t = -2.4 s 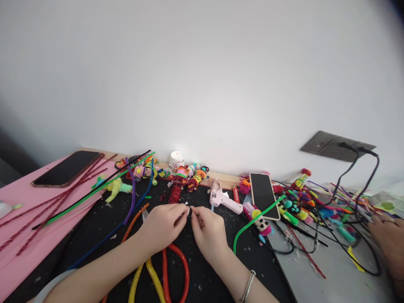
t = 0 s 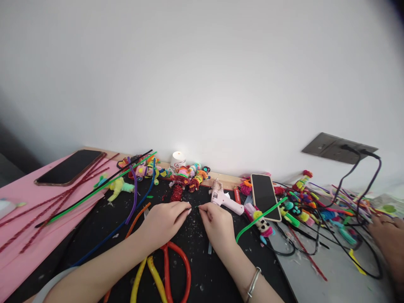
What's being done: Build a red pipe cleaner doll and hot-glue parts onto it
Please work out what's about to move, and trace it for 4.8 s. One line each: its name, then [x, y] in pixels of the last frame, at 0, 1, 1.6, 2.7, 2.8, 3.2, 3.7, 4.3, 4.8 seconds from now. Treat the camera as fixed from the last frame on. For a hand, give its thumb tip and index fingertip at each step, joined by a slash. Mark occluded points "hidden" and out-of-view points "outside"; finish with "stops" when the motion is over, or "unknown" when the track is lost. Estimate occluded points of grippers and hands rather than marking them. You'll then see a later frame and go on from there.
red pipe cleaner doll: [179, 183] [179, 183] [179, 183] [180, 182] [180, 181] [173, 173] [168, 168] [171, 169] [173, 171]
pale pink hot glue gun: [222, 198] [222, 198] [222, 198] [221, 197] [221, 197] [232, 190] [235, 189] stops
left hand: [187, 210]/[191, 207] [187, 216]/[194, 217] [186, 216]/[194, 218] [180, 194]/[174, 187] [179, 192]/[173, 184] [176, 185]/[166, 180] [172, 180]/[165, 171] [173, 182]/[168, 171] [175, 184]/[170, 173]
right hand: [204, 208]/[199, 210] [201, 214]/[195, 212] [202, 214]/[195, 212] [229, 208]/[227, 194] [229, 206]/[227, 193] [230, 195]/[227, 192] [227, 194]/[226, 196] [229, 190]/[230, 197] [227, 192]/[228, 201]

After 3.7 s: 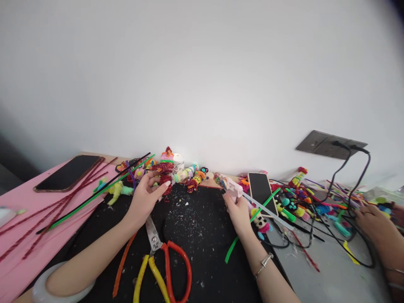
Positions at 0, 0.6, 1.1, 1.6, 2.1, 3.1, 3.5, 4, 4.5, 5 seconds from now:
red pipe cleaner doll: [165, 170] [168, 171] [170, 173] [169, 174] [169, 175] [163, 174] [168, 176] [181, 194] [192, 197] [194, 197]
pale pink hot glue gun: [232, 188] [234, 187] [233, 188] [233, 186] [237, 185] [243, 183] [242, 185] [229, 199] [224, 200] [222, 201]
left hand: [170, 181]/[163, 173] [171, 183]/[166, 173] [173, 185]/[168, 175] [175, 188]/[172, 177] [178, 191]/[174, 181] [163, 180]/[164, 182] [166, 183]/[170, 183] [187, 205]/[190, 202] [209, 216]/[207, 210] [207, 214]/[206, 211]
right hand: [224, 193]/[223, 195] [227, 189]/[228, 196] [224, 191]/[226, 200] [227, 191]/[226, 195] [233, 187]/[229, 193] [244, 185]/[233, 186] [247, 184]/[234, 189] [234, 195]/[219, 206] [229, 200]/[215, 211] [227, 199]/[212, 212]

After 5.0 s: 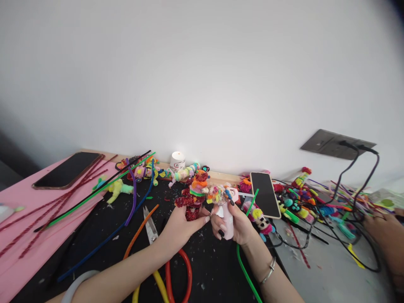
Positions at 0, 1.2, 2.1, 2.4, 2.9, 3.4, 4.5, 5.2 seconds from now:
red pipe cleaner doll: [195, 197] [181, 186] [186, 189] [187, 192] stops
pale pink hot glue gun: [224, 202] [231, 195] [223, 200] stops
left hand: [209, 215]/[208, 212] [188, 199]/[188, 197] [189, 201]/[184, 187] [193, 205]/[190, 192] [192, 208]/[191, 196] stops
right hand: [229, 201]/[214, 213] [233, 194]/[219, 199] [215, 204]/[212, 201] [214, 207]/[210, 202] [214, 207]/[213, 209] stops

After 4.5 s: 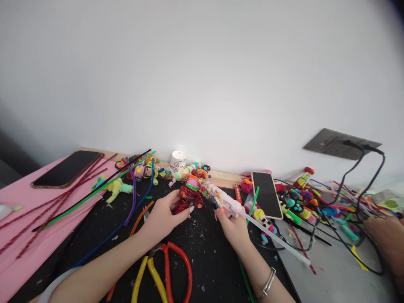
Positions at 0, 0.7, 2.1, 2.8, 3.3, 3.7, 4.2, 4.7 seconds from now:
left hand: [192, 208]/[193, 196] [193, 207]/[193, 196] [185, 206]/[184, 200] stops

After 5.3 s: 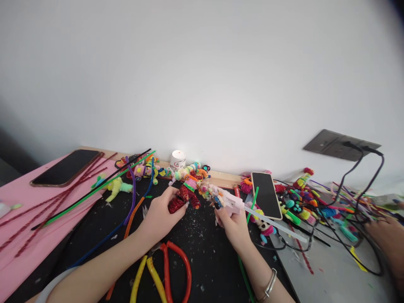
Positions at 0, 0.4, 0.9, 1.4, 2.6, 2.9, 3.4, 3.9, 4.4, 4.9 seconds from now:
red pipe cleaner doll: [185, 193] [185, 193] [184, 190] [183, 190] [184, 190] [184, 190] [180, 187] [171, 179] [164, 177] [170, 180]
pale pink hot glue gun: [223, 199] [220, 200] [219, 200] [218, 202] [219, 201] [219, 200] [237, 195] [219, 198] stops
left hand: [186, 203]/[183, 198] [186, 203]/[184, 198] [186, 202]/[183, 198] [184, 202]/[181, 196] [183, 202]/[181, 196] [184, 202]/[181, 196] [183, 198]/[179, 193] [178, 188]/[172, 187] [173, 185]/[168, 185] [178, 189]/[172, 188]
right hand: [218, 203]/[213, 209] [215, 207]/[212, 213] [215, 206]/[212, 212] [213, 209]/[211, 211] [213, 209]/[209, 208] [213, 208]/[208, 204] [227, 199]/[223, 194] [231, 206]/[223, 189] [209, 207]/[204, 209] [202, 210]/[197, 211]

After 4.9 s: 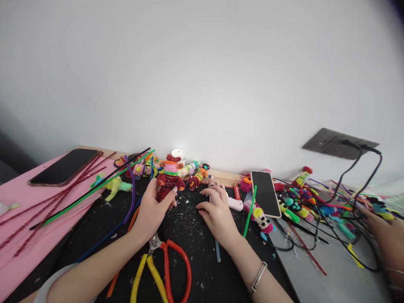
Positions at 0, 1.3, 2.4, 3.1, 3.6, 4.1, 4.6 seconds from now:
red pipe cleaner doll: [169, 178] [181, 188] [187, 189] stops
small black pipe cleaner piece: hidden [202, 201] [194, 179] [192, 182] [195, 179] hidden hidden
left hand: [177, 187]/[171, 187] [186, 196]/[180, 193] [191, 201]/[185, 193] stops
right hand: [201, 209]/[196, 210] [208, 200]/[203, 202] [202, 178]/[196, 181] [199, 181]/[193, 184] [203, 179]/[195, 181] [206, 179]/[194, 185] [205, 179]/[192, 184]

